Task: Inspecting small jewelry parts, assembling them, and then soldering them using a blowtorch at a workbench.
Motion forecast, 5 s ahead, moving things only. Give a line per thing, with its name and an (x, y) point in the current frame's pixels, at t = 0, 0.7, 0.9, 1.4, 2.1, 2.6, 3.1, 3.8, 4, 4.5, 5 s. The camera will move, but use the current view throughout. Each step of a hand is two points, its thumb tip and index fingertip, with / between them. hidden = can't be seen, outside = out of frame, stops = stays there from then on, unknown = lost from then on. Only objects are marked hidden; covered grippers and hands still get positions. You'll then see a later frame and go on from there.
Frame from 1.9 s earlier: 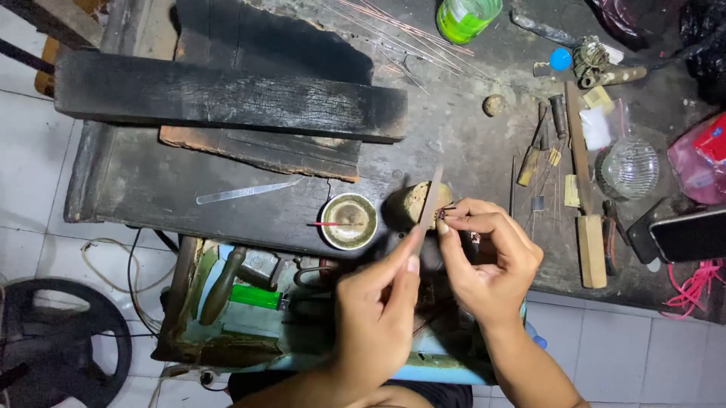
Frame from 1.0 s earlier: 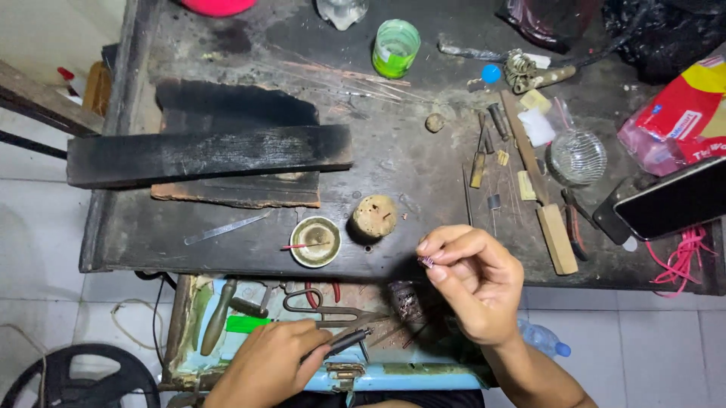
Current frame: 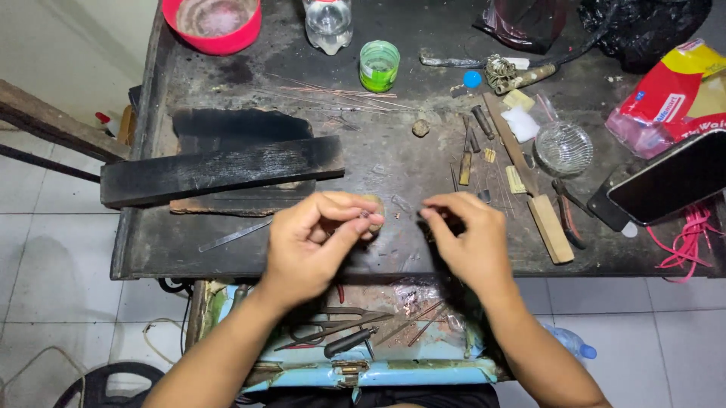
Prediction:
small copper lattice jewelry piece: (366, 214) (344, 257) (359, 264) (368, 266) (370, 269) stops
left hand: (364, 222)/(360, 221) (346, 265)/(340, 253) (347, 265)/(345, 251) (351, 273)/(356, 258) (355, 271)/(358, 267) (354, 276)/(357, 259) (357, 277)/(352, 261) (353, 279)/(357, 263) stops
right hand: (428, 210)/(424, 205) (374, 253)/(381, 251) (381, 263)/(385, 259) (382, 268)/(380, 263) (377, 269)/(383, 267) (378, 274)/(380, 270) (387, 270)/(391, 265) (376, 280)/(385, 269) stops

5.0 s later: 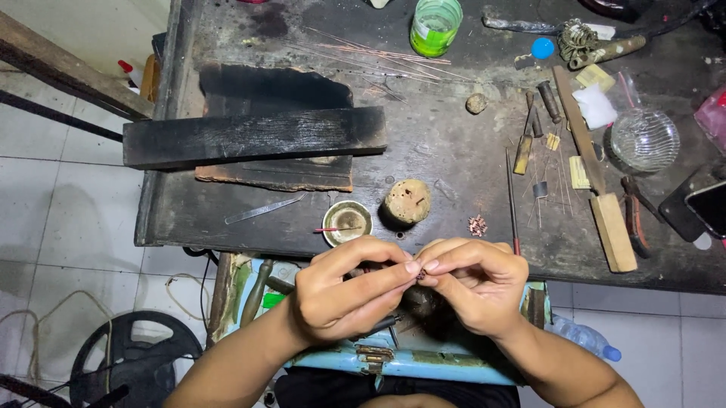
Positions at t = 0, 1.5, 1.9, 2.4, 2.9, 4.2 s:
small copper lattice jewelry piece: (421, 273) (417, 266) (415, 273) (423, 280) (424, 284) (423, 302)
left hand: (402, 280)/(412, 264) (416, 273)/(415, 266) (408, 272)/(409, 266) (409, 278)/(408, 274) (411, 283)/(408, 279) (410, 301)/(405, 297)
right hand: (422, 278)/(431, 272) (432, 270)/(427, 267) (417, 279)/(424, 274) (419, 286)/(457, 260) (422, 290)/(462, 272) (417, 306)/(457, 285)

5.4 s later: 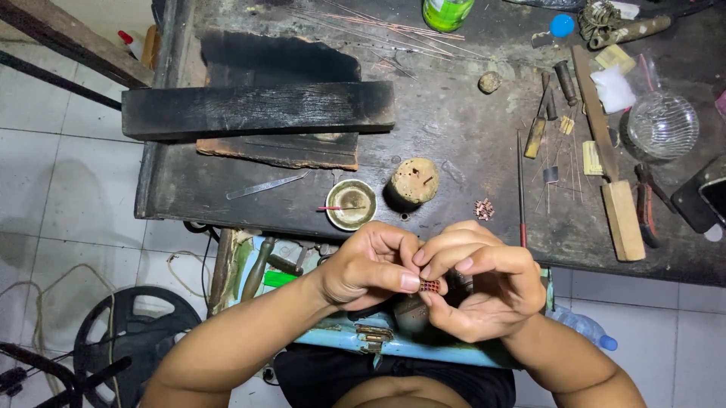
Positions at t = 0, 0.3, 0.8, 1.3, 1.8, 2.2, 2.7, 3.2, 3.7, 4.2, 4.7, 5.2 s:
small copper lattice jewelry piece: (429, 286) (429, 286) (428, 281) (427, 282) (428, 282) (426, 281) (410, 263) (406, 253) (411, 268) (421, 284) (423, 293) (425, 290)
left hand: (415, 286)/(408, 276) (416, 287)/(407, 277) (414, 282)/(406, 273) (415, 282)/(408, 272) (414, 282)/(407, 273) (413, 281)/(408, 275) (399, 267)/(395, 260) (393, 258)/(388, 252) (398, 270)/(395, 266) (414, 287)/(401, 285) (416, 298)/(402, 298) (418, 296)/(404, 296)
right hand: (424, 290)/(470, 270) (425, 288)/(468, 268) (425, 286)/(468, 265) (423, 286)/(465, 265) (423, 287)/(462, 263) (425, 316)/(472, 261) (454, 248)/(459, 232) (431, 252)/(431, 250) (464, 297)/(465, 298) (448, 302)/(438, 298) (446, 306)/(433, 307) (443, 298)/(437, 303)

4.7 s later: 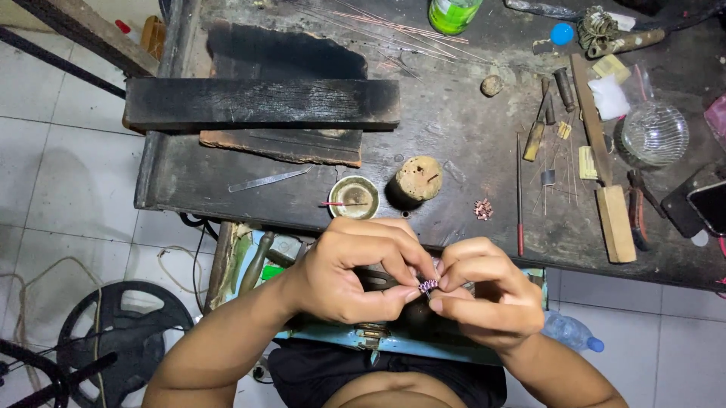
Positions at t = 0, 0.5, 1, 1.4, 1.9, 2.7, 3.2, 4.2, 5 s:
small copper lattice jewelry piece: (428, 286) (429, 282) (427, 274) (426, 272) (427, 272) (425, 271) (421, 273) (388, 215) (406, 246)
left hand: (421, 290)/(408, 289) (423, 288)/(410, 288) (421, 280)/(410, 277) (412, 283)/(420, 276) (413, 285)/(421, 275) (415, 279)/(422, 273) (417, 271)/(429, 268) (378, 220)/(376, 211) (394, 249)/(396, 243)
right hand: (449, 298)/(435, 300) (446, 291)/(440, 296) (443, 277)/(437, 280) (432, 279)/(441, 273) (429, 278)/(440, 274) (425, 277)/(435, 274) (423, 274)/(432, 271) (439, 249)/(439, 236) (447, 254)/(445, 254)

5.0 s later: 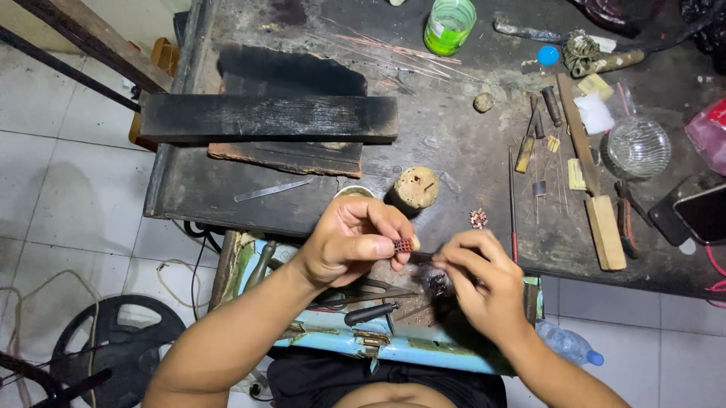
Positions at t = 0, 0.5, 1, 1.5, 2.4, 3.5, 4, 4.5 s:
small copper lattice jewelry piece: (403, 246) (419, 273) (423, 272) (425, 268) (420, 234) (416, 227) stops
left hand: (391, 250)/(394, 244) (407, 277)/(406, 266) (413, 276)/(410, 268) (414, 272)/(411, 265) (414, 238)/(408, 235) (411, 231)/(401, 235) stops
right hand: (443, 257)/(440, 256) (421, 285)/(429, 292) (434, 281)/(427, 283) (444, 279)/(431, 277) (420, 237)/(426, 245) (421, 226)/(421, 237) stops

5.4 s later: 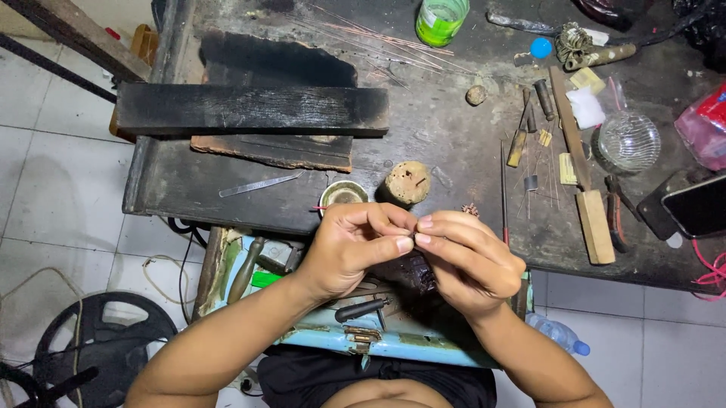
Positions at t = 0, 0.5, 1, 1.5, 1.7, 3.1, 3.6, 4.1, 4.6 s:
small copper lattice jewelry piece: (413, 237) (424, 248) (457, 219) (444, 221) (440, 235) (440, 248) (441, 239) (439, 244) (439, 246)
left hand: (411, 247)/(398, 242) (416, 260)/(407, 250) (443, 226)/(454, 212) (421, 226)/(436, 207) (418, 240)/(434, 223) (420, 246)/(433, 234) (426, 240)/(431, 220) (422, 243)/(431, 233) (416, 253)/(428, 238)
right hand: (418, 234)/(417, 244) (433, 248)/(442, 238) (458, 220)/(470, 215) (443, 228)/(459, 223) (442, 241)/(453, 237) (452, 254)/(454, 249) (439, 242)/(456, 242) (444, 244)/(451, 245) (444, 245)/(452, 247)

